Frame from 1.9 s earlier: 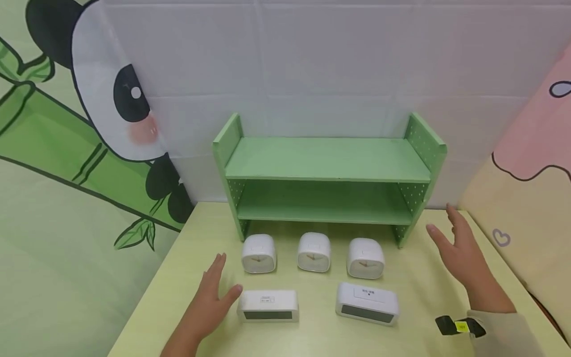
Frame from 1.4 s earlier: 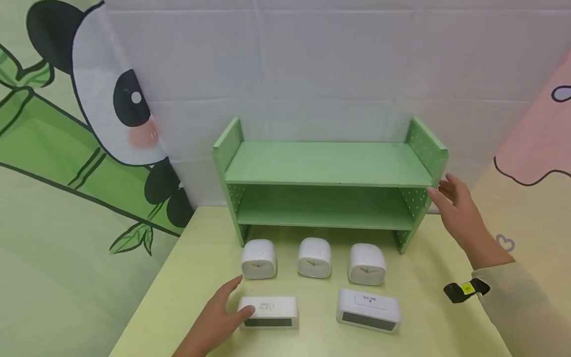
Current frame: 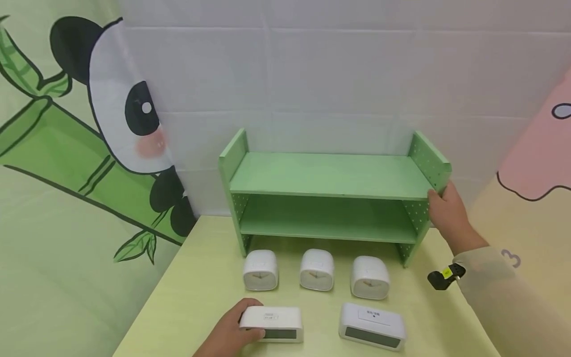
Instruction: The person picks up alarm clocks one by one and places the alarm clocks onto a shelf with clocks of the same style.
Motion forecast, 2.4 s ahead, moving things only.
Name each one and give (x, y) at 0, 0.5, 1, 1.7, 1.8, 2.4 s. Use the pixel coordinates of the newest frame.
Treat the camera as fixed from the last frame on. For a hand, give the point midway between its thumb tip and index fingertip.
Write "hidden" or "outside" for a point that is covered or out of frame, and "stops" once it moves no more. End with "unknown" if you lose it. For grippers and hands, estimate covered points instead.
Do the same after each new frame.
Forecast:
white rectangular digital clock: (272, 323) (267, 315) (275, 301) (312, 235) (315, 227) (332, 194)
left hand: (256, 318) (252, 305) (261, 288) (296, 222) (299, 215) (315, 184)
right hand: (423, 180) (425, 190) (418, 206) (418, 198) (418, 198) (416, 193)

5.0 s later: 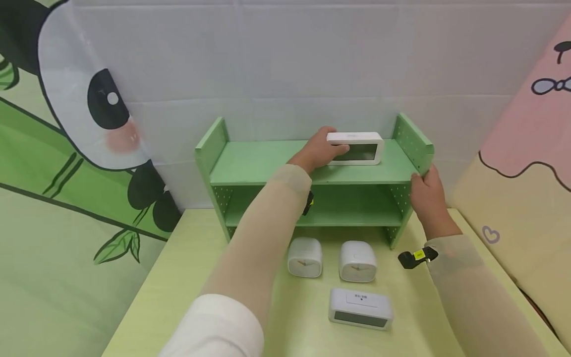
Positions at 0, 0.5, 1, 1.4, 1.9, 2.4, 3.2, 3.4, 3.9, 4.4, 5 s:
left hand: (334, 140) (329, 133) (314, 139) (315, 170) (317, 207) (319, 243) (329, 277) (333, 287) (336, 302) stops

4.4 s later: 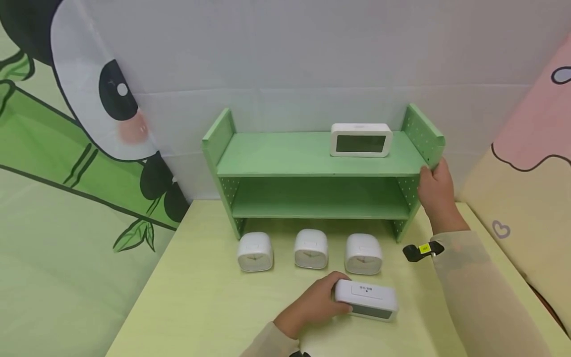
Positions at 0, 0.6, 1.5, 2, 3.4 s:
white rectangular digital clock: (366, 299) (365, 300) (358, 299) (354, 299) (288, 233)
left hand: (342, 294) (342, 294) (335, 293) (330, 293) (266, 229)

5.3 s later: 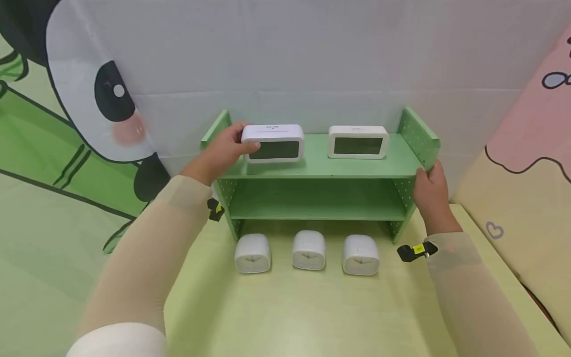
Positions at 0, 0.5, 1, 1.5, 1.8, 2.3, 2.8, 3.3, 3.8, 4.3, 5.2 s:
left hand: (251, 139) (253, 137) (255, 138) (255, 135) (255, 134) (253, 133) (244, 124) (244, 134) (230, 158) (229, 197) (230, 244)

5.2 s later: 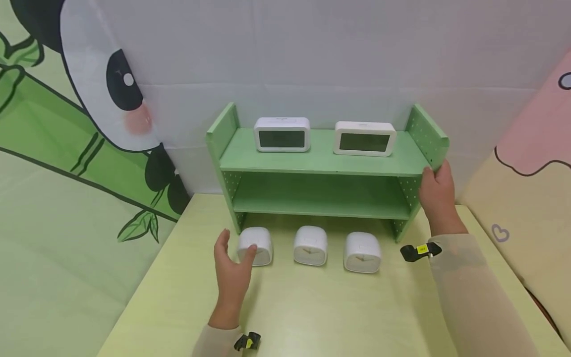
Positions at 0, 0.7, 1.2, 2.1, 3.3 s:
white rounded analog clock: (255, 247) (255, 247) (254, 243) (254, 242) (256, 198)
left hand: (233, 236) (245, 241) (248, 242) (249, 239) (251, 198)

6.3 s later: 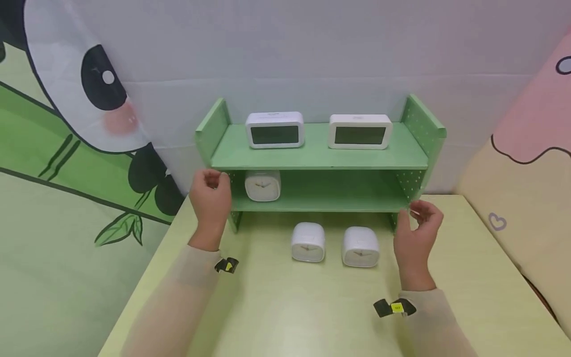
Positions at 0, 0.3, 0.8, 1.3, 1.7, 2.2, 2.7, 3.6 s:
white rounded analog clock: (360, 247) (360, 247) (360, 247) (362, 246) (362, 245) (359, 245) (369, 235) (381, 196)
left hand: (214, 175) (196, 157) (208, 149) stops
right hand: (403, 205) (384, 228) (359, 242) (352, 245) (353, 244) (350, 243) (362, 233) (372, 191)

